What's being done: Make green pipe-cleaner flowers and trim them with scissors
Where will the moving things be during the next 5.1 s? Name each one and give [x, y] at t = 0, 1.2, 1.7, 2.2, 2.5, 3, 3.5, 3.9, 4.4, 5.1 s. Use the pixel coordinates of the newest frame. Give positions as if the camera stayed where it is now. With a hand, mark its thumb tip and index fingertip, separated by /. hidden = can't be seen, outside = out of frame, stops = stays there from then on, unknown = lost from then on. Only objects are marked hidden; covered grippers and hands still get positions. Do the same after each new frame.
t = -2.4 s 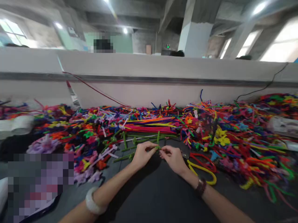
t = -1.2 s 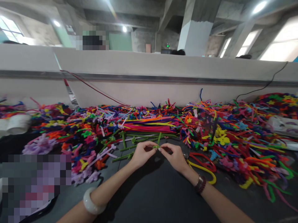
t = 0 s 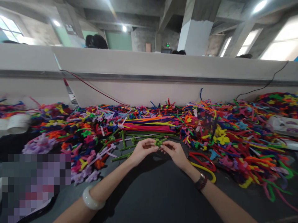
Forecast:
green pipe-cleaner flower: [158, 143] [158, 146] [157, 151] [158, 145] [158, 145] [158, 146] [157, 148] [157, 149] [156, 146] [157, 148]
left hand: [158, 149]/[158, 143] [157, 147]/[160, 146] [158, 153]/[159, 154] [158, 148]/[157, 145] [158, 146]/[157, 146] [157, 147]/[159, 146] [158, 150]/[159, 152] [158, 151]/[158, 153] [158, 147]/[158, 148] [158, 150]/[158, 152]
right hand: [162, 146]/[160, 146] [160, 150]/[158, 150] [159, 154]/[158, 157] [160, 149]/[160, 148] [161, 147]/[160, 146] [161, 148]/[159, 150] [160, 151]/[159, 154] [159, 152]/[159, 156] [160, 149]/[158, 150] [160, 151]/[159, 153]

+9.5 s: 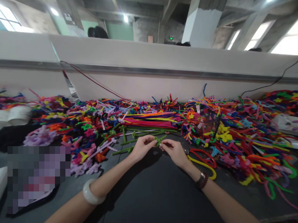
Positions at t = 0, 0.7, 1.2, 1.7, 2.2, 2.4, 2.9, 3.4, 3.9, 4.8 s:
left hand: [158, 141]/[157, 141] [159, 142]/[158, 144] [159, 144]/[159, 145] [158, 142]/[157, 141] [159, 143]/[158, 143] [160, 144]/[159, 145] [159, 146]/[160, 147] [159, 145]/[161, 146] [159, 144]/[159, 146] [158, 143]/[158, 146]

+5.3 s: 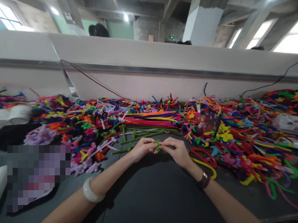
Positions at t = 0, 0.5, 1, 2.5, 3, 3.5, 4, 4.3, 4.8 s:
left hand: [159, 145]/[158, 147] [159, 142]/[160, 144] [157, 144]/[161, 143] [160, 149]/[163, 150] [161, 147]/[161, 148] [159, 143]/[158, 143] [159, 144]/[159, 144] [158, 142]/[157, 140] [159, 141]/[156, 141]
right hand: [161, 147]/[158, 145] [162, 143]/[160, 143] [162, 145]/[159, 146] [169, 142]/[169, 131] [165, 142]/[166, 130] [161, 144]/[161, 144] [161, 143]/[163, 148] [160, 144]/[161, 143] [161, 143]/[160, 144]

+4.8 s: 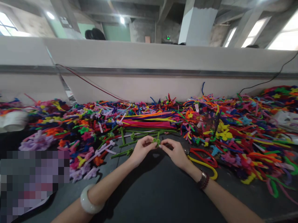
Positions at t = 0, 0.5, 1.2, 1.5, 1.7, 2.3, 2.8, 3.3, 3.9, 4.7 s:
right hand: [160, 145]/[159, 146] [161, 145]/[159, 147] [161, 146]/[160, 147] [160, 146]/[160, 146] [166, 137]/[166, 144] [160, 145]/[160, 145] [159, 147]/[159, 147] [160, 146]/[160, 147] [158, 148]/[159, 148] [159, 145]/[161, 149]

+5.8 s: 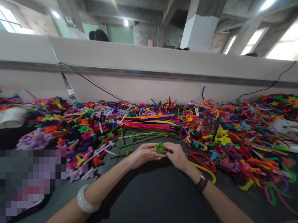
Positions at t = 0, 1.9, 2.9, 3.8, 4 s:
green pipe-cleaner flower: [160, 148] [139, 142] [140, 144] stops
scissors with red and yellow handles: [191, 160] hidden [174, 167] stops
left hand: [158, 154]/[163, 146] [142, 143]/[144, 145] [142, 147]/[143, 147] stops

